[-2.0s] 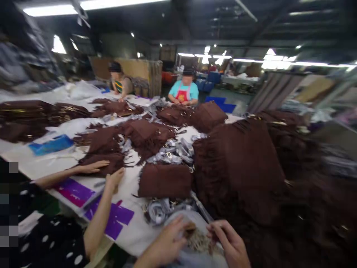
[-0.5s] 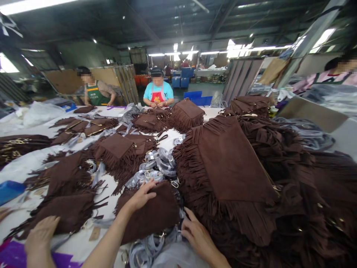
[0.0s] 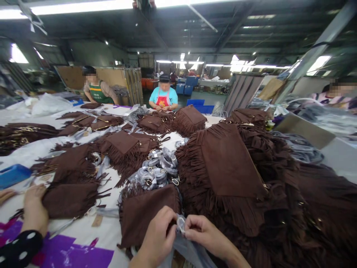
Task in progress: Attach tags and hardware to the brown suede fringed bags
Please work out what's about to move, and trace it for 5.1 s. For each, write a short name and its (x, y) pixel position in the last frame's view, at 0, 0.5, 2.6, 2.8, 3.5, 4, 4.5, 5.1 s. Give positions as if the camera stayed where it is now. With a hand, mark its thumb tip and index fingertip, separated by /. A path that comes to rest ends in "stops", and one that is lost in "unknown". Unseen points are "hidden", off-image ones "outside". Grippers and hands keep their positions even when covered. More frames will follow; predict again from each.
brown suede fringed bag: (148, 214) (134, 232) (131, 235) stops
plastic-wrapped strap with clasp: (181, 225) (158, 256) outside outside outside outside outside outside
left hand: (172, 225)/(176, 227) (147, 256)/outside unknown
right hand: (184, 235)/(188, 238) outside outside (162, 263)/outside (157, 255)/(158, 266) (160, 266)/outside (158, 259)/(155, 266) (150, 262)/outside

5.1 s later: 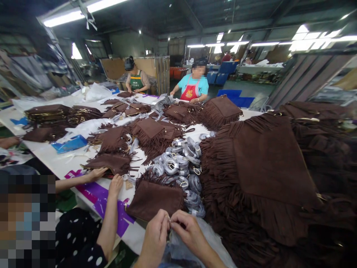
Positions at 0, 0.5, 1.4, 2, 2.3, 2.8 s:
kraft paper hang tag: hidden hidden hidden (187, 244) (188, 243) (183, 220)
left hand: (167, 217)/(168, 228) (173, 221)/(173, 229) (169, 218)/(167, 220) (170, 219)/(167, 221) (170, 218)/(167, 222) (172, 224)/(177, 220)
right hand: (171, 224)/(170, 231) (173, 223)/(175, 232) (189, 224)/(188, 213) (190, 239)/(182, 220) (191, 264)/(180, 222) (189, 223)/(182, 225)

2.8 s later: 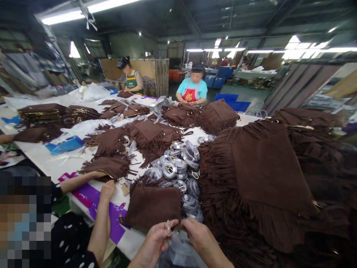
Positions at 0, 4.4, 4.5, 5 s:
clear plastic bag of tags: (180, 253) (180, 253) (180, 253) (203, 250)
left hand: (171, 231)/(175, 227) (174, 161)/(181, 155) (179, 174)/(184, 173) (190, 251)/(195, 240)
right hand: (187, 230)/(180, 232) (214, 194)/(213, 190) (215, 197)/(214, 192) (216, 243)/(209, 243)

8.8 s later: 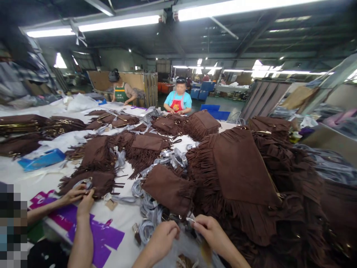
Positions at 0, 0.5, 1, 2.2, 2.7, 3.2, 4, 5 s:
brown suede fringed bag: (168, 190) (162, 190) (155, 190) hidden (157, 191) (158, 190) (163, 189) (162, 191)
plastic-wrapped strap with clasp: (192, 222) (177, 229) (159, 237) hidden (155, 239) (158, 229) (163, 240) (165, 242)

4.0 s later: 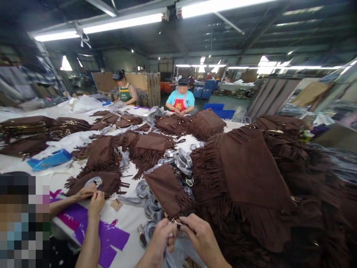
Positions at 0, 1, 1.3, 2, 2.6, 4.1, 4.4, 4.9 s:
plastic-wrapped strap with clasp: (170, 242) (172, 245) (172, 248) (172, 249) (175, 252) (173, 246) (170, 244) hidden
left hand: (178, 224)/(174, 228) (177, 227)/(177, 228) (177, 234)/(178, 229) (178, 236)/(177, 232) (183, 233)/(181, 233) (168, 230)/(168, 237) (168, 224)/(169, 228) (175, 237)/(175, 242)
right hand: (183, 224)/(177, 224) (182, 223)/(180, 229) (181, 223)/(179, 228) (182, 224)/(179, 230) (181, 227)/(181, 234) (179, 232)/(175, 236) (174, 230)/(171, 238) (175, 231)/(175, 239)

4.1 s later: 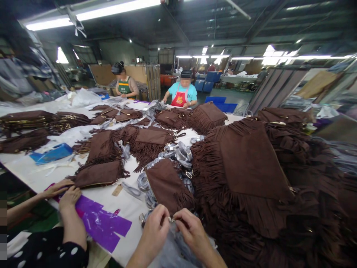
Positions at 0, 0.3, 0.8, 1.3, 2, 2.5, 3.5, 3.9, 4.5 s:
plastic-wrapped strap with clasp: (172, 232) (170, 231) hidden hidden (178, 232) (178, 231) (178, 238) (178, 238) (182, 233)
left hand: (167, 218)/(167, 225) (167, 213)/(168, 216) (174, 225)/(174, 229) (173, 224)/(173, 227) (169, 229)/(173, 227) (173, 216)/(173, 222) (176, 220)/(176, 227) (177, 224)/(174, 226) (175, 223)/(173, 222)
right hand: (178, 221)/(174, 224) (173, 218)/(171, 226) (174, 219)/(174, 226) (175, 219)/(174, 225) (182, 216)/(182, 215) (183, 222)/(180, 223) (179, 214)/(179, 222) (184, 220)/(177, 216) (194, 233)/(184, 225)

